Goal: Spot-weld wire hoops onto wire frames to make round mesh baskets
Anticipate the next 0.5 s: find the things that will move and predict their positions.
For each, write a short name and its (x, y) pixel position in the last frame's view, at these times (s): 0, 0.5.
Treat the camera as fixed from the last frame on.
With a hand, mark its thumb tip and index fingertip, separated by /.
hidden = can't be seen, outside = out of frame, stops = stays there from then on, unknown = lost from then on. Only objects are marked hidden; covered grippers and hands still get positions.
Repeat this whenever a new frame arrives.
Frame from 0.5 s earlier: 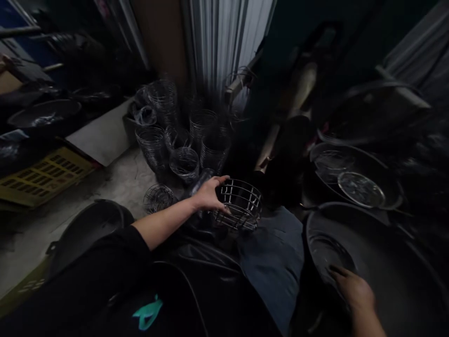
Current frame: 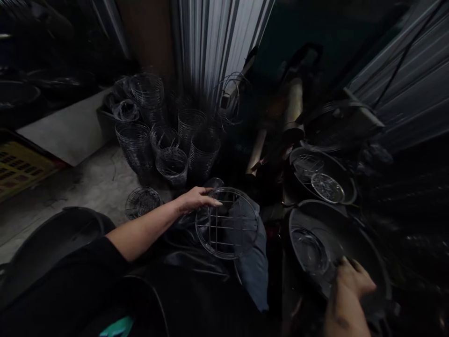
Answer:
thin wire hoop: (322, 253) (337, 254)
left hand: (220, 204)/(218, 194) (224, 195)/(220, 187)

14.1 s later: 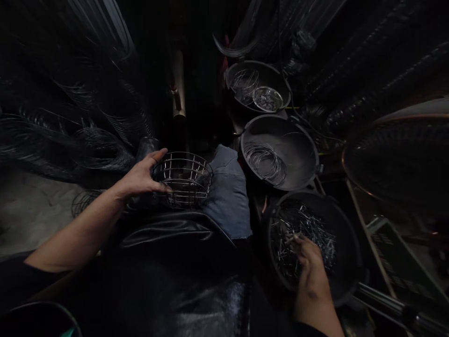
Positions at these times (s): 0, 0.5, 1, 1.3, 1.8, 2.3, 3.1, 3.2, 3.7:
round wire mesh basket: (183, 179) (181, 181) (183, 181) (171, 174) (170, 159) (168, 141) (168, 116) (168, 114) (170, 108)
small bent wire piece: hidden (287, 243) (260, 198) (241, 167) (167, 168) (168, 155) (166, 119) (164, 115) (172, 112)
left hand: (173, 188)/(166, 149) (171, 189)/(158, 152) (172, 195)/(162, 157) (163, 194)/(153, 153) (165, 178)/(154, 136) (164, 163)/(149, 123) (166, 134)/(150, 98) (166, 131)/(149, 96) (167, 119)/(146, 89)
right hand: (294, 227)/(293, 234) (285, 233)/(286, 240) unknown

